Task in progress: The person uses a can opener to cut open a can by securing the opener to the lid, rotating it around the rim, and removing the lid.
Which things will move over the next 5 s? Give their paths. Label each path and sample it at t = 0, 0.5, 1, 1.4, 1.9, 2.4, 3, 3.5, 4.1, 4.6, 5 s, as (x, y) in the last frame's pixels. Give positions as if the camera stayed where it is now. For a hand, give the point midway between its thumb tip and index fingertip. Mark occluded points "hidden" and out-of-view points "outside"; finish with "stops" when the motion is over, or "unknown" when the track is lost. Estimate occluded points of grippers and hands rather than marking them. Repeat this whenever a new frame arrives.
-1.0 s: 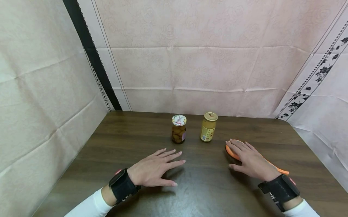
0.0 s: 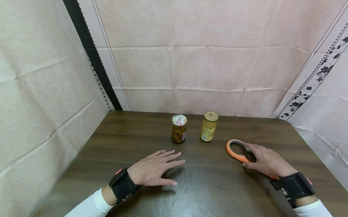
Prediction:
orange and gray jar opener: (254, 158) (254, 158) (254, 158) (253, 158) (251, 152) (249, 150) (248, 151) (246, 150) (245, 152) (243, 153) (243, 153)
left hand: (180, 172) (178, 172) (178, 171) (178, 171) (177, 169) (175, 154) (172, 134) (174, 126) (178, 123) (182, 123) (184, 124)
right hand: (241, 154) (248, 156) (254, 161) (258, 164) (257, 158) (255, 157) (254, 157) (253, 156) (251, 157) (250, 159) (249, 160)

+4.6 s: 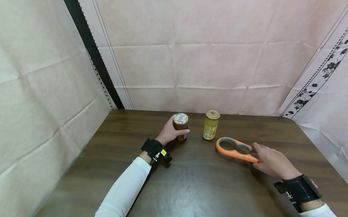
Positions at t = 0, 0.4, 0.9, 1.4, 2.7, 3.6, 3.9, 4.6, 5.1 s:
orange and gray jar opener: (246, 152) (245, 152) (244, 153) (243, 154) (241, 153) (238, 154) (238, 154) (236, 153) (235, 152)
brown jar with white patterned lid: (181, 127) (181, 127) (180, 129) (180, 132) (189, 150) (194, 157) stops
left hand: (183, 122) (185, 122) (185, 124) (185, 127) (197, 149) (202, 157) stops
right hand: (252, 157) (251, 159) (250, 159) (249, 159) (246, 158) (243, 159) (243, 158) stops

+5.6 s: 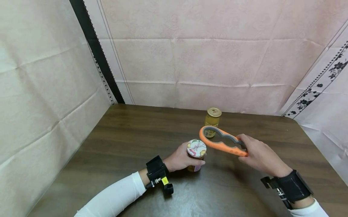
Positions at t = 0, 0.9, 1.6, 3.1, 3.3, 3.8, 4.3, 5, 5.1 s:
orange and gray jar opener: (232, 143) (220, 140) (212, 141) (202, 146) stops
right hand: (237, 148) (225, 142) (223, 149) (211, 155) (210, 155) (210, 155) (208, 159) (206, 165) (206, 165)

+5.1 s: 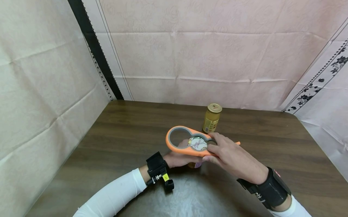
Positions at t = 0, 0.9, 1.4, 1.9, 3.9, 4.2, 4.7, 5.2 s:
right hand: (207, 161) (205, 160) (205, 161) (201, 142) (209, 144) (211, 146) stops

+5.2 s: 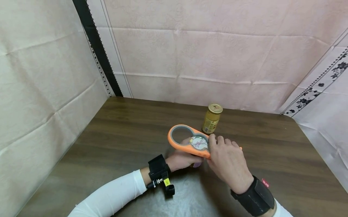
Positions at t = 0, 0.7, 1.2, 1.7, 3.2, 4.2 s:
left hand: (206, 150) (206, 148) (204, 144) stops
right hand: (211, 148) (210, 151) (209, 151) stops

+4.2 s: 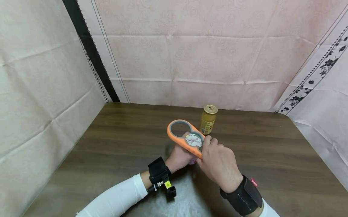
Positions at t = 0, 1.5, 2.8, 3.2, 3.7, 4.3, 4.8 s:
right hand: (204, 153) (206, 151) (206, 149) (206, 149) stops

